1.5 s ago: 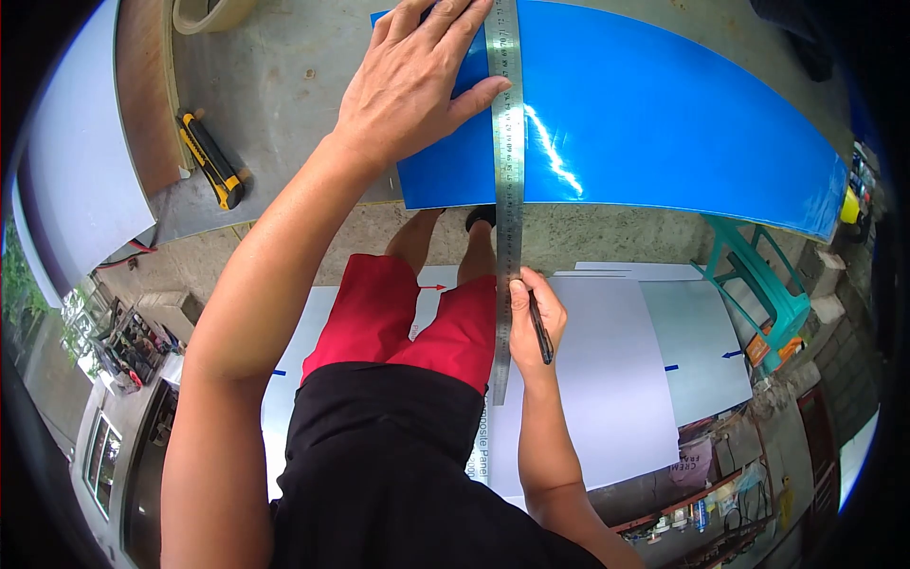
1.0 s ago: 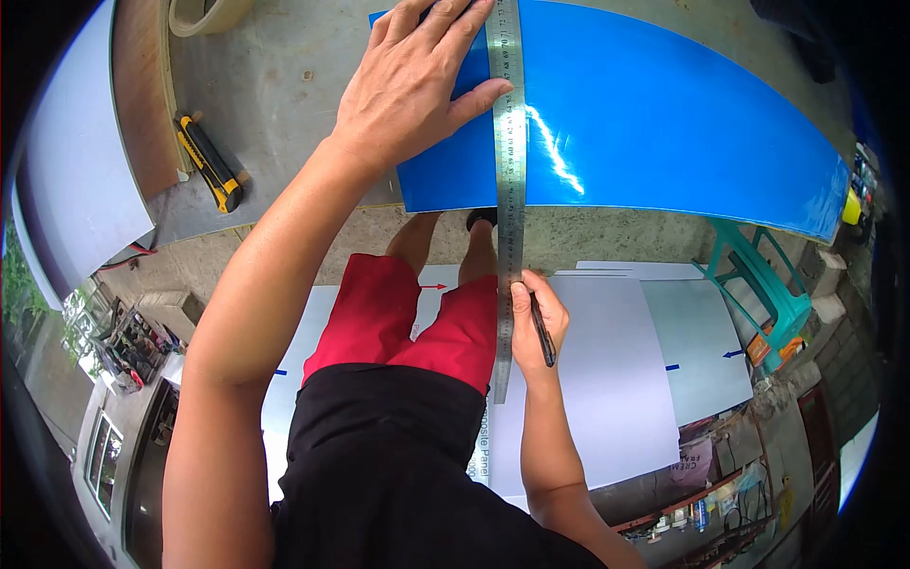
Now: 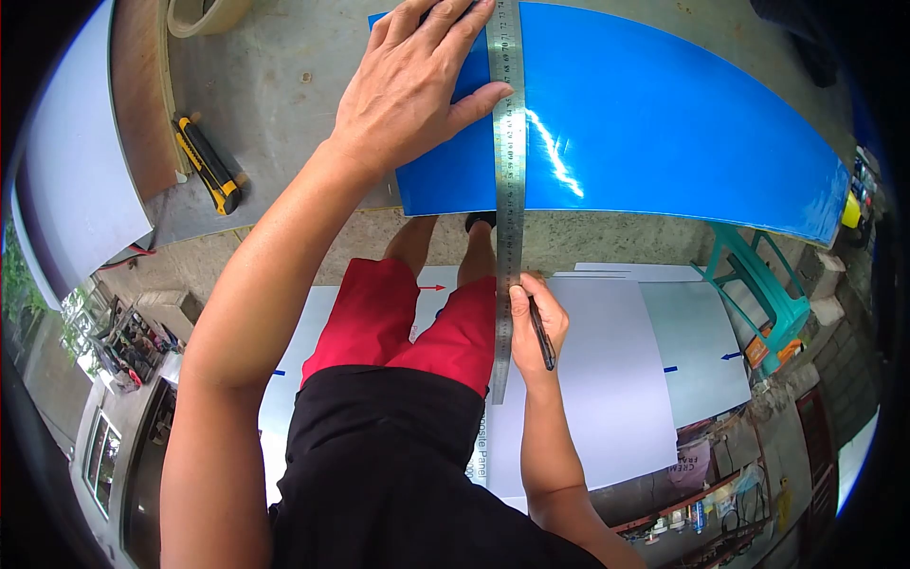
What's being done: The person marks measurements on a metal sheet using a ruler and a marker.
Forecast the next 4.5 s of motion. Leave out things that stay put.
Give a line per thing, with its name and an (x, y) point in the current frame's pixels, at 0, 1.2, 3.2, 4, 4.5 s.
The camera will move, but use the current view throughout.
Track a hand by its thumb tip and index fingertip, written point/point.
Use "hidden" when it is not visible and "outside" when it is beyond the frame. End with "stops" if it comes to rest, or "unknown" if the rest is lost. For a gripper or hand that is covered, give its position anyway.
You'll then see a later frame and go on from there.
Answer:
black marking pen: (542, 333) (542, 332) (590, 260) (574, 255) (572, 255)
right hand: (511, 288)/(512, 277) (509, 288)/(515, 275) (553, 215)/(568, 207) (536, 212)/(553, 212) (533, 211)/(550, 214)

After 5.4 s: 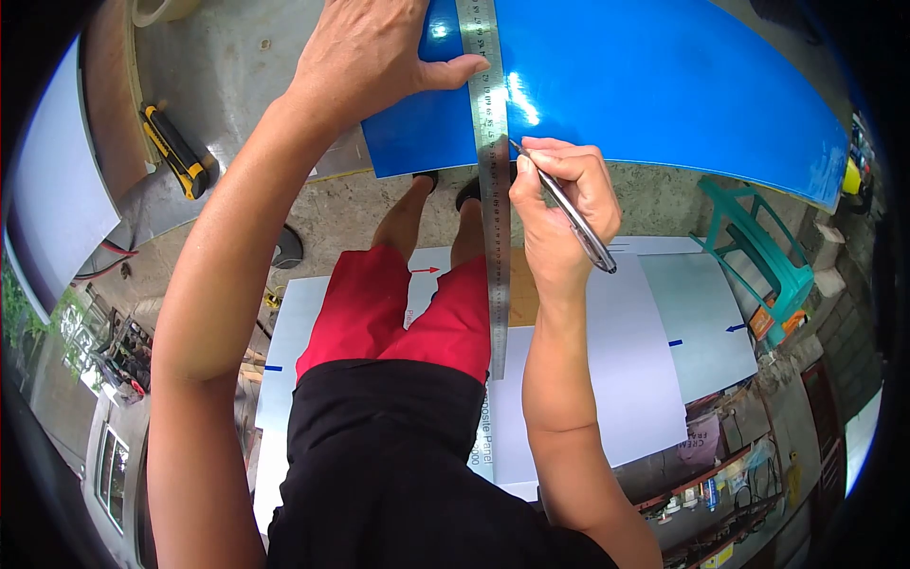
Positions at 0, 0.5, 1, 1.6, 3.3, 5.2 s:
right hand: (522, 163)/(535, 160) (515, 162)/(535, 161) (512, 162)/(536, 162) (516, 163)/(536, 162) (515, 176)/(538, 179) (516, 174)/(536, 178)

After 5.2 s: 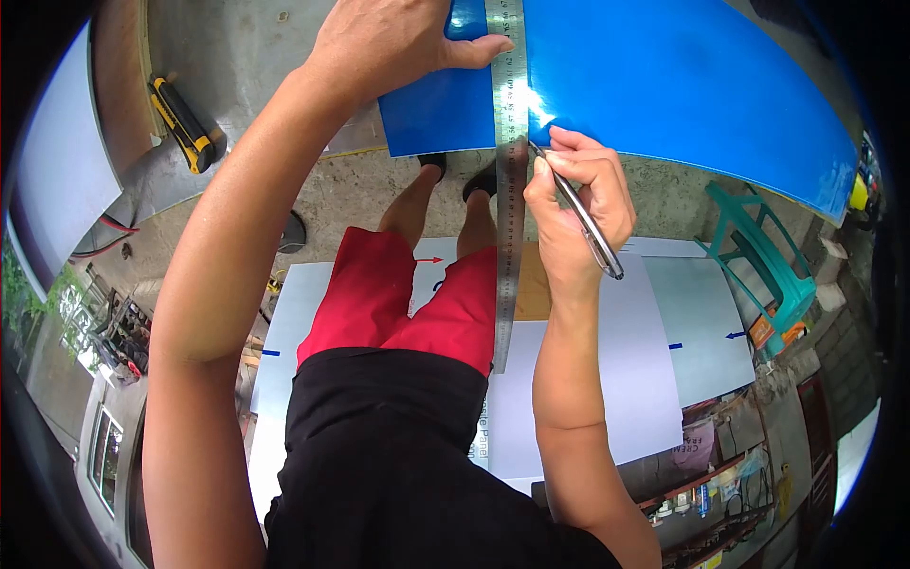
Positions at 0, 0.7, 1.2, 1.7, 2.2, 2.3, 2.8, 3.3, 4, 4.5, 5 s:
long steel ruler: hidden hidden (503, 119) (624, 144) (694, 131) (714, 143) (775, 170) (807, 119) (834, 105) (849, 193) (790, 259)
black marking pen: (576, 209) (641, 281) (532, 335) (609, 429) (642, 456) (654, 462) (710, 438) (782, 399) (820, 349) (841, 363) (843, 344)
glossy blue metal sheet: (653, 77) (653, 77) (653, 77) (653, 77) (691, 62) (687, 61) (688, 48) (674, 59) (681, 63) stops
right hand: (533, 160)/(554, 164) (607, 230)/(604, 230) (515, 308)/(516, 295) (600, 397)/(595, 381) (650, 429)/(643, 412) (665, 435)/(658, 419) (723, 415)/(718, 403) (788, 375)/(785, 367) (821, 328)/(838, 318) (842, 342)/(858, 335) (841, 330)/(856, 320)

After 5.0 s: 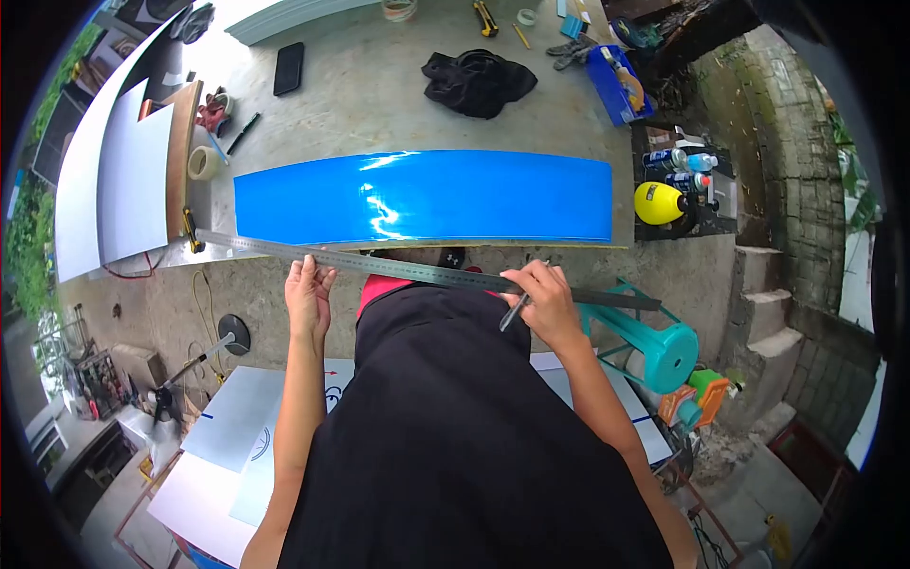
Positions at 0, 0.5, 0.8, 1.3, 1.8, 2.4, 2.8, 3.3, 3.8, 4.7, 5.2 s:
long steel ruler: (424, 273) (428, 276) (412, 271) (394, 271) (403, 270) (363, 243) (357, 220) stops
black marking pen: (518, 307) (512, 303) (510, 302) (507, 291) (509, 304) (450, 265) (428, 226) (408, 214) (396, 174) (370, 110) (370, 110)
yellow and black utility knife: (192, 230) (192, 230) (192, 230) (192, 230) (192, 230) (192, 230) (192, 230) (191, 229) (195, 231) (319, 71) (296, 83)
yellow and black utility knife: (485, 18) (485, 18) (485, 18) (485, 18) (485, 18) (485, 18) (485, 18) (485, 18) (485, 18) (484, 14) (457, 18)
left hand: (306, 256)/(313, 252) (311, 263)/(315, 261) (315, 264)/(319, 274) (315, 271)/(321, 273) (315, 256)/(320, 260) (285, 235)/(291, 236) (291, 230)/(300, 233) (204, 234)/(190, 238) (204, 236)/(192, 237) (321, 85)/(309, 75) (302, 98)/(288, 90)
right hand: (507, 298)/(506, 276) (503, 296)/(503, 273) (504, 293)/(506, 271) (501, 287)/(504, 265) (502, 298)/(509, 278) (451, 256)/(444, 236) (431, 221)/(421, 204) (413, 210)/(413, 196) (388, 178)/(402, 176) (485, 26)/(503, 17) (450, 22)/(452, 27)

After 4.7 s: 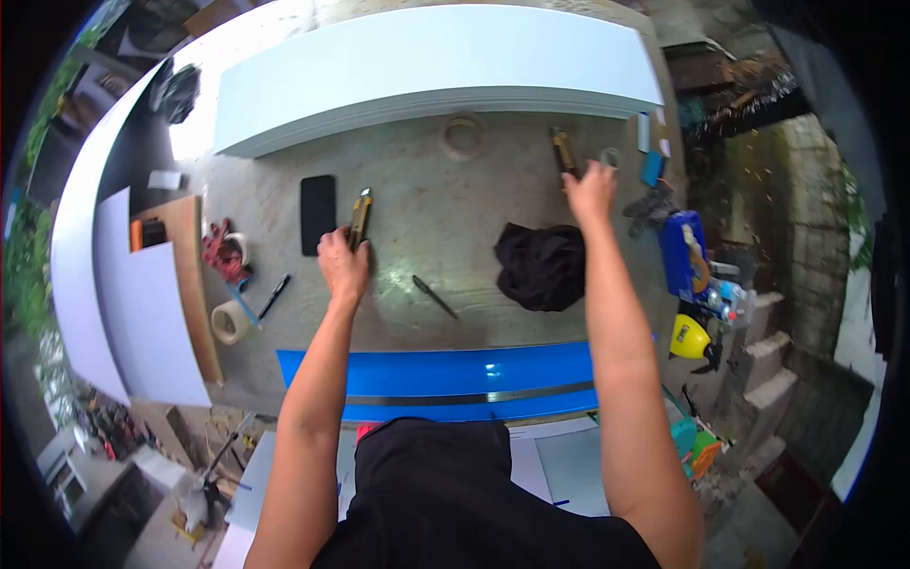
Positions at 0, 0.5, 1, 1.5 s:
yellow and black utility knife: (358, 222) (346, 278) (278, 473) outside
yellow and black utility knife: (564, 156) (555, 212) (313, 460) outside
left hand: (364, 244)/(346, 228) (356, 303)/(334, 287) (296, 486)/(273, 486) outside
right hand: (565, 177)/(586, 163) (547, 220)/(542, 213) (332, 481)/(326, 455) outside/(378, 568)

